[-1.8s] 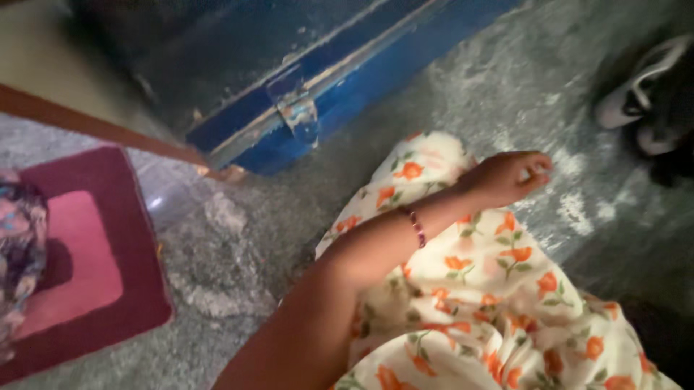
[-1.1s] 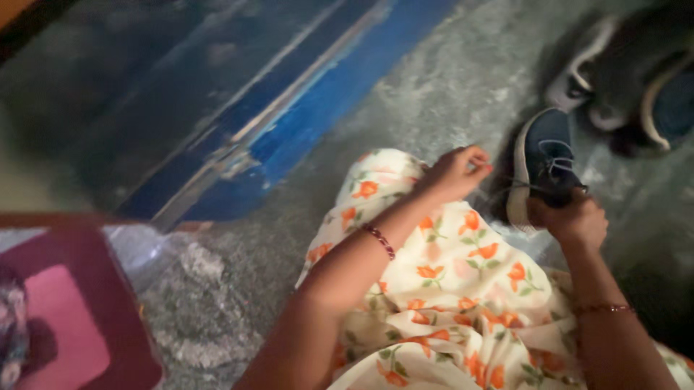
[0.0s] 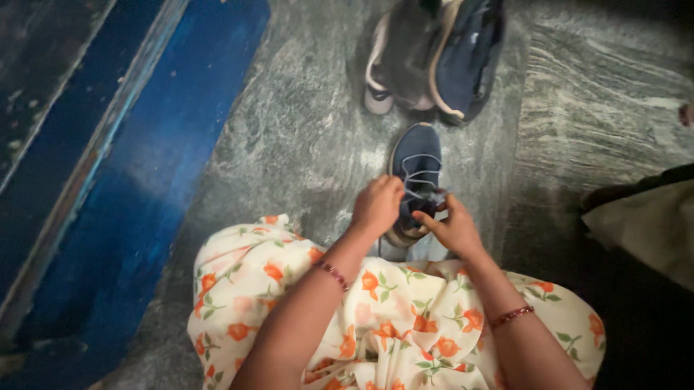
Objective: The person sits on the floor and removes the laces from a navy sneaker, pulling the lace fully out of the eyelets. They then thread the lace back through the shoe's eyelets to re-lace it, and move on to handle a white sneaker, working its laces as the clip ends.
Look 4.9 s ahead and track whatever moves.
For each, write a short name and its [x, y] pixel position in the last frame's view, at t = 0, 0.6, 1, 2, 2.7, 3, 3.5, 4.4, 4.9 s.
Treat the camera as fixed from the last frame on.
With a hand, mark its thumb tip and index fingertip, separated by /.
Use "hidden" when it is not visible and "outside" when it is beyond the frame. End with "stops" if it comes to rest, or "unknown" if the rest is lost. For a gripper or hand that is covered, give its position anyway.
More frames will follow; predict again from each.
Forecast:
navy sneaker: [415, 179] [416, 180] [416, 179] [416, 178] [411, 183] [414, 180] [409, 182] [408, 199] [404, 194]
grey-blue shoelace: [419, 180] [423, 177] [421, 180] [420, 174] [414, 176] [417, 178] [409, 184] [414, 192] [405, 189]
left hand: [399, 193]/[398, 193] [404, 189]/[410, 193] [411, 207]/[409, 203] [411, 223]/[410, 203] [368, 165]/[337, 146] [382, 184]/[348, 162] [368, 180]/[365, 154] [356, 180]/[357, 153] [367, 163]/[359, 153]
right hand: [413, 217]/[438, 190] [413, 208]/[437, 187] [423, 205]/[433, 184] [577, 201]/[576, 197] [417, 217]/[424, 241] [383, 220]/[373, 213] [402, 214]/[401, 191] [478, 179]/[467, 181] [394, 215]/[399, 209]

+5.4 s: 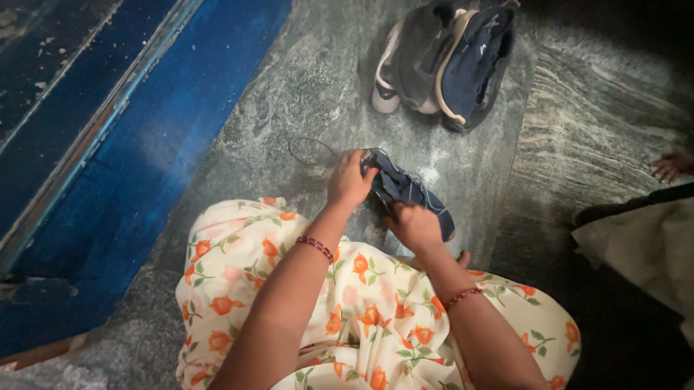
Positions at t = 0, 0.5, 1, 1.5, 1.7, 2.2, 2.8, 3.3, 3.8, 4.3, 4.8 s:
navy sneaker: [406, 193] [400, 191] [396, 193] [392, 184] [394, 187] [398, 189] [396, 183] [398, 189] [400, 195] [393, 198] [375, 191]
left hand: [375, 167]/[362, 147] [377, 175]/[356, 144] [372, 188]/[352, 143] [390, 208]/[391, 183] [391, 225]/[396, 198] [400, 224]/[397, 194] [409, 223]/[413, 185] [398, 222]/[392, 197] [382, 207]/[389, 179] [382, 216]/[375, 198] [390, 191]/[368, 176]
right hand: [388, 222]/[399, 215] [384, 223]/[393, 212] [416, 217]/[417, 209] [403, 219]/[400, 208] [418, 205]/[428, 177] [434, 191]/[467, 171] [423, 203]/[448, 177] [436, 201]/[474, 184] [469, 173]/[469, 113] [511, 133]/[495, 116] [406, 202]/[382, 154]

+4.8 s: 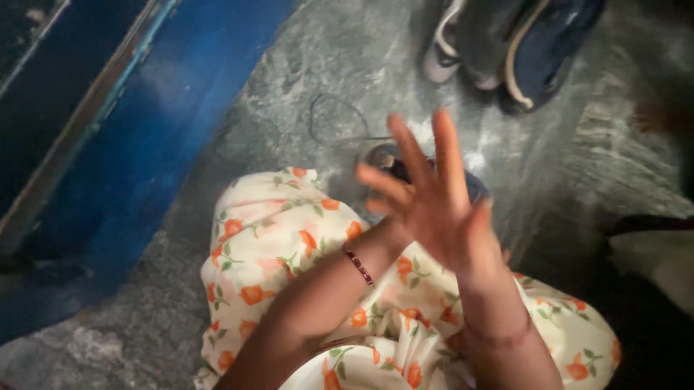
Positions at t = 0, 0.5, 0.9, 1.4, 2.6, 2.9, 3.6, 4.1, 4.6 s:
navy sneaker: [418, 173] [428, 181] [434, 180] [430, 178] [422, 181] stops
grey-blue shoelace: [448, 181] [454, 181] [452, 183] [450, 181] [445, 189] [444, 191] [442, 186] [428, 167] [422, 165]
left hand: [433, 175]/[412, 156] [448, 195]/[447, 176] [433, 199]/[431, 175] [428, 194]/[427, 172] [414, 195]/[410, 160] stops
right hand: [503, 221]/[462, 147] outside [568, 144]/[556, 138] [517, 175]/[519, 164] [441, 171]/[437, 167] [495, 190]/[491, 186] [466, 195]/[464, 186] [435, 187]/[439, 167] [423, 181]/[425, 173]

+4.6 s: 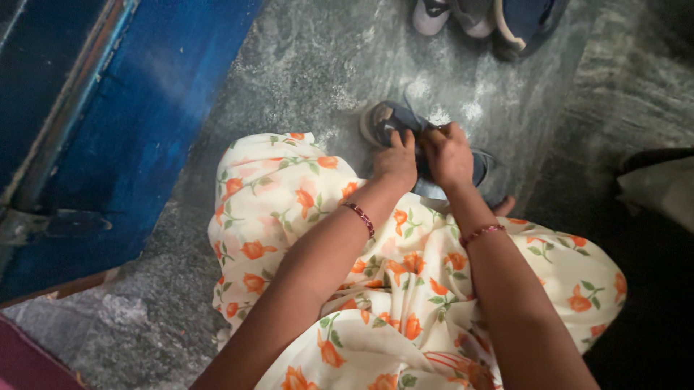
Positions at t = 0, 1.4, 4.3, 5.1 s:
navy sneaker: [423, 146] [436, 122] stops
grey-blue shoelace: [421, 125] hidden [442, 111] [442, 111]
left hand: [412, 162]/[406, 129] [358, 102]/[354, 72] unknown
right hand: [424, 141]/[425, 133] [416, 123]/[424, 95] [437, 148]/[448, 132] [328, 109]/[331, 47]

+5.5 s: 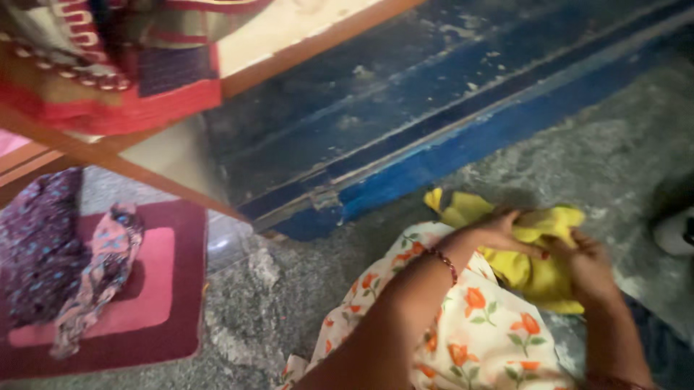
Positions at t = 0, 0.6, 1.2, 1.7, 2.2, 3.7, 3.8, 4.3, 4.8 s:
navy sneaker: [651, 341] [651, 341] [651, 341] [651, 341] [651, 341] [584, 304] [584, 299] [582, 292] [570, 286]
grey-blue shoelace: [644, 335] [644, 335] [644, 335] [644, 335] [644, 335] [576, 322] [566, 322] [615, 333] [612, 355]
yellow cloth: [526, 249] [608, 295] hidden hidden hidden hidden hidden hidden hidden
left hand: [551, 264]/[539, 211] [538, 226]/[543, 232] [542, 224]/[537, 224] [536, 229]/[538, 225] [558, 292]/[560, 275] [544, 318]/[582, 279] [546, 316]/[584, 273] [552, 308]/[585, 263] [554, 309]/[584, 261]
right hand: [552, 238]/[553, 228] [615, 325]/[637, 289] outside/[599, 371] outside outside [529, 388]/[528, 386] outside outside outside

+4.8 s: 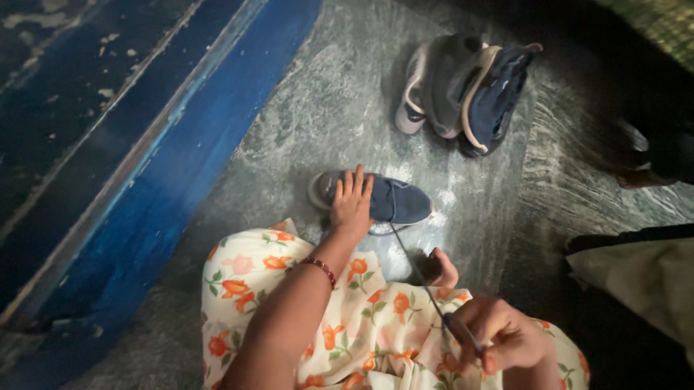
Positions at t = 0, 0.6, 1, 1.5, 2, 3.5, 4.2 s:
navy sneaker: [372, 199] [375, 200] [373, 199] [373, 199] [371, 198] [373, 185] [370, 183]
grey-blue shoelace: [403, 247] [400, 258] [397, 222] [386, 228] [388, 223] [400, 201] [426, 210]
left hand: [374, 222]/[370, 174] [367, 187]/[355, 179] [378, 206]/[375, 203] [349, 238]/[347, 232] [369, 223]/[354, 215] [381, 230]/[393, 201] [375, 218]/[380, 194]
right hand: [466, 343]/[460, 345] [533, 339]/[515, 335] [462, 234]/[457, 231] [458, 228]/[458, 226] [442, 228]/[441, 229] [389, 227]/[390, 218] [491, 227]/[487, 228]

